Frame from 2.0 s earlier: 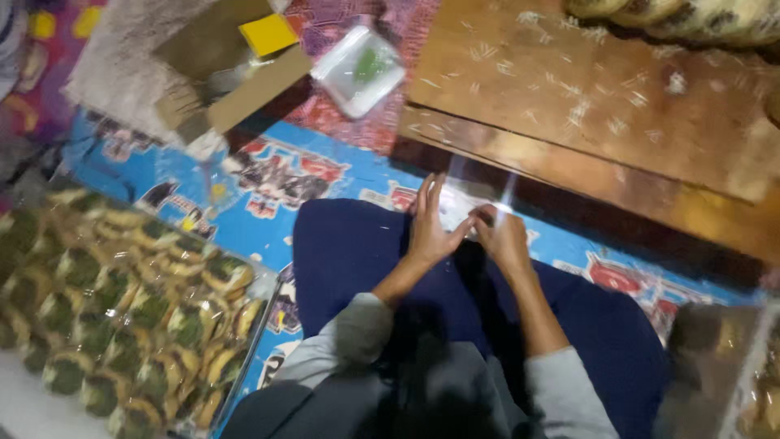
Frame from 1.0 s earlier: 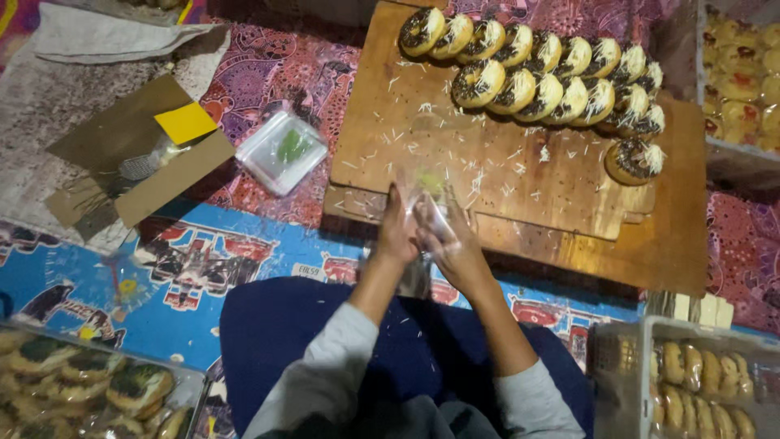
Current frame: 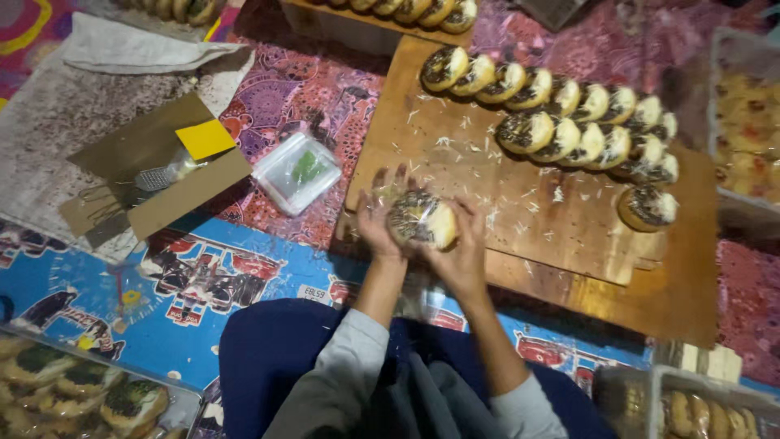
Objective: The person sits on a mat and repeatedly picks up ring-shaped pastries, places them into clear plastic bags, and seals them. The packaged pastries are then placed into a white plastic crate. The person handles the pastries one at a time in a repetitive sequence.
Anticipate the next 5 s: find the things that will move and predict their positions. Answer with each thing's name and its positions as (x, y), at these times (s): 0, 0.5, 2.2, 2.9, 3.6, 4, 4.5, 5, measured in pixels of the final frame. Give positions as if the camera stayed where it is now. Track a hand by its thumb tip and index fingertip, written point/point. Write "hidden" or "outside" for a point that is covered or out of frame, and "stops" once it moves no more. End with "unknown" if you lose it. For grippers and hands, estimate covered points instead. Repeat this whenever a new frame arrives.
ring pastry with chocolate and cheese topping: (422, 221) (433, 262) (296, 379) (286, 360) (470, 331) stops
clear plastic bag with green logo: (400, 210) (424, 255) (303, 374) (292, 356) (471, 331) stops
clear plastic bag with green logo: hidden hidden hidden hidden (423, 302) (402, 297) (425, 283) (470, 235)
left hand: (359, 194)/(384, 173) (436, 294)/(397, 268) (256, 373)/(266, 355) (275, 367)/(274, 372) (412, 297)/(412, 288) (399, 290)/(382, 267) (430, 303)/(436, 298) (451, 235)/(459, 205)
right hand: (423, 251)/(452, 208) (423, 275)/(454, 236) (338, 357)/(324, 345) (339, 335)/(347, 338) (469, 303)/(498, 291) (417, 301)/(418, 291) (433, 295)/(432, 270) (459, 267)/(465, 231)

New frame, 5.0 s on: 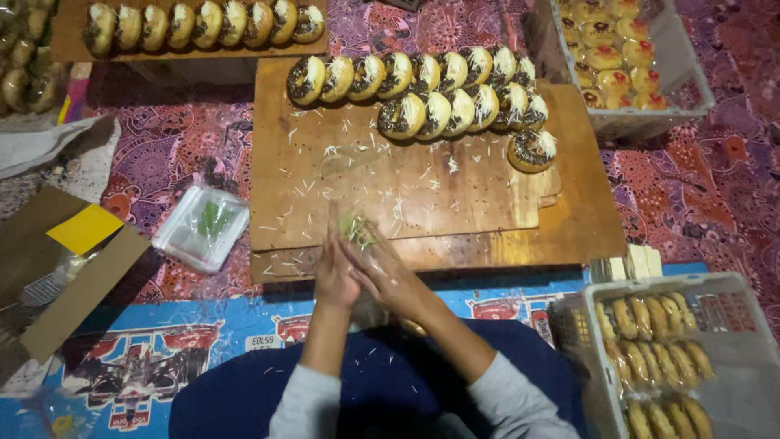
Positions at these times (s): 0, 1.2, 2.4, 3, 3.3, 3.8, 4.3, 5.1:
ring pastry with chocolate and cheese topping: (402, 116) (383, 152) (258, 307) outside outside outside (190, 436) (409, 308)
clear plastic bag with green logo: (361, 241) (296, 205) (257, 316) outside outside outside (191, 435) (409, 308)
left hand: (345, 249)/(345, 216) (258, 207)/(287, 188) (294, 351)/(278, 334) outside outside outside outside (342, 318)/(344, 311)
right hand: (361, 276)/(350, 243) (381, 180)/(392, 129) (280, 320)/(278, 272) outside (214, 430)/(199, 416) (248, 432)/(241, 418) (225, 412)/(234, 414) (408, 296)/(425, 277)

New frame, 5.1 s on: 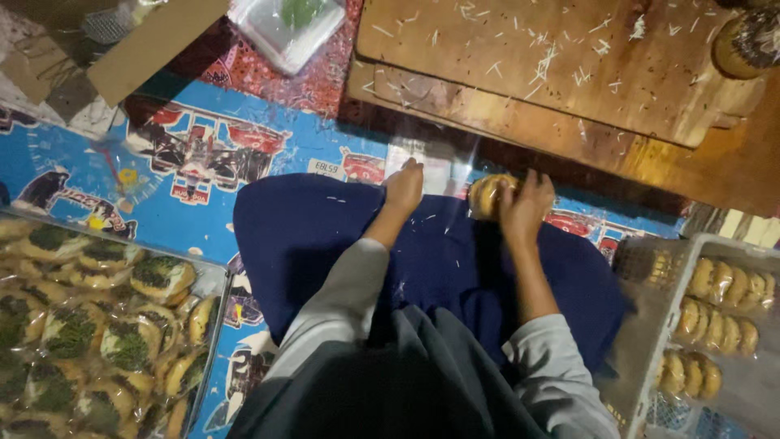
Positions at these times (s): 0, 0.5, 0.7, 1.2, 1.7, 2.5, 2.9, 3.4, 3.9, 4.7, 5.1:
ring pastry with chocolate and cheese topping: outside outside outside outside outside (469, 94) (345, 211) (282, 309) (283, 271) (278, 240) (361, 214)
clear plastic bag with green logo: (420, 165) (430, 148) (454, 157) (487, 56) (429, 41) (460, 102) (352, 198) (290, 291) (292, 256) (285, 233) (359, 212)
left hand: (414, 177)/(418, 170) (415, 143)/(398, 108) (459, 152)/(459, 137) (467, 48)/(460, 15) (385, 17)/(420, 3) (474, 155)/(459, 127) (340, 229)/(338, 220) (272, 266)/(273, 256) (270, 279)/(257, 261) (257, 260)/(260, 274) (343, 242)/(345, 248)
right hand: (499, 182)/(527, 168) (451, 170)/(462, 149) (467, 163)/(477, 132) (578, 52)/(587, 25) (581, 47)/outside (471, 134)/(506, 75) (363, 213)/(368, 172) (284, 283)/(263, 269) (327, 267)/(315, 231) (329, 229)/(338, 235) (380, 210)/(386, 216)

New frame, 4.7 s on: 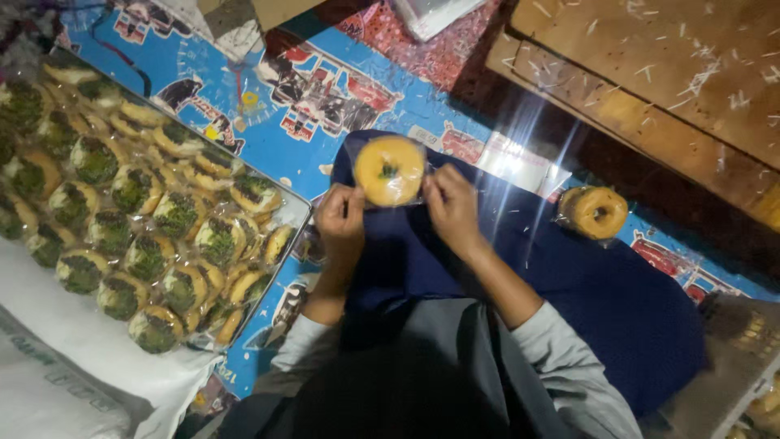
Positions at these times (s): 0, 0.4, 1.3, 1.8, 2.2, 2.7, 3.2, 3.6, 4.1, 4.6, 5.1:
ring pastry with chocolate and cheese topping: (572, 206) (572, 206) (634, 202) (616, 221) outside outside outside outside outside stops
ring pastry with chocolate and cheese topping: (600, 212) (600, 212) (608, 203) (600, 214) outside outside outside outside outside outside outside
ring pastry with chocolate and cheese topping: (390, 171) (456, 179) (610, 204) (609, 215) outside outside outside outside outside outside outside
clear plastic bag with green logo: (572, 206) (572, 206) (634, 202) (616, 221) outside outside outside outside outside stops
clear plastic bag with green logo: (600, 212) (600, 212) (608, 203) (600, 214) outside outside outside outside outside outside outside
clear plastic bag with green logo: (390, 171) (458, 179) (618, 205) (619, 218) outside outside outside outside outside outside outside
clear plastic bag with green logo: hidden hidden (502, 153) (502, 153) (502, 153) (523, 136) (511, 136) (510, 137) (530, 157) (571, 175) (641, 170)
left hand: (359, 189)/(358, 204) (438, 197)/(437, 204) (582, 203)/(578, 178) (589, 206)/(577, 193) (749, 352)/(740, 307) (553, 160)/(558, 133) (520, 164)/(524, 149) (522, 166)/(522, 160) (544, 184)/(544, 179) (595, 224)/(612, 219) (700, 216)/(734, 179)
right hand: (433, 178)/(438, 187) (471, 182)/(473, 190) (697, 205)/(698, 207) (615, 188)/(590, 187) (765, 387)/outside outside outside outside outside outside (711, 242)/(717, 232)

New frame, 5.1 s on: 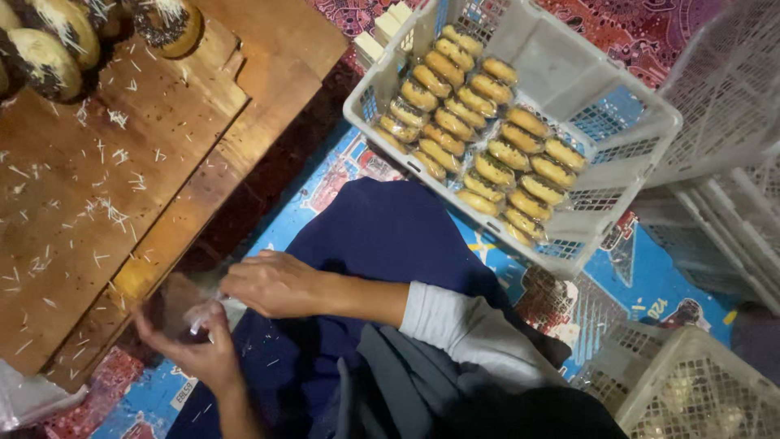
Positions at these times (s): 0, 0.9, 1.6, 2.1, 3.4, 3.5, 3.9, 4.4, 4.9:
ring pastry with chocolate and cheese topping: (168, 24) (168, 24) (168, 24) (168, 24) (73, 340) (70, 365) outside outside outside
clear plastic bag with green logo: (195, 305) (196, 288) (229, 211) (170, 190) (132, 302) (131, 327) outside outside outside
left hand: (211, 307)/(165, 302) (196, 275)/(188, 276) (213, 251)/(179, 240) (113, 202)/(126, 184) (180, 314)/(140, 314) (194, 335)/(138, 354) outside outside outside
right hand: (241, 294)/(234, 287) (229, 299)/(205, 279) (231, 253)/(198, 214) (254, 58)/outside (161, 314)/(114, 271) (173, 318)/(120, 281) (188, 414)/(156, 387) outside outside

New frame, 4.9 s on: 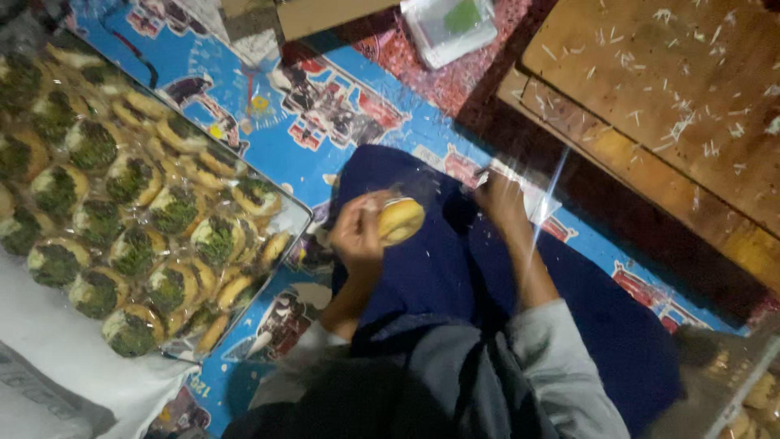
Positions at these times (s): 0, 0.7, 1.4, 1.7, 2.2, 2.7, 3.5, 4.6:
ring pastry with chocolate and cheese topping: (400, 221) (415, 195) (551, 212) (566, 231) stops
ring pastry with chocolate and cheese topping: outside outside outside outside outside outside (726, 111) (532, 139)
clear plastic bag with green logo: (400, 216) (413, 196) (550, 212) (566, 231) stops
clear plastic bag with green logo: hidden hidden (516, 179) (533, 175) (565, 167) (644, 140) (635, 45) (523, 143)
left hand: (375, 200)/(381, 191) (376, 188)/(382, 193) (507, 186)/(518, 157) (526, 187)/(530, 183) (554, 155)/(557, 134) (658, 116)/(660, 101) (617, 18)/(660, 10) (537, 189)/(550, 171)
right hand: (443, 187)/(446, 150) (458, 174)/(440, 178) (589, 205)/(583, 206) (563, 186)/(588, 181) (610, 194)/(618, 177) (657, 177)/(659, 163) (711, 139)/(770, 87) (546, 171)/(565, 136)

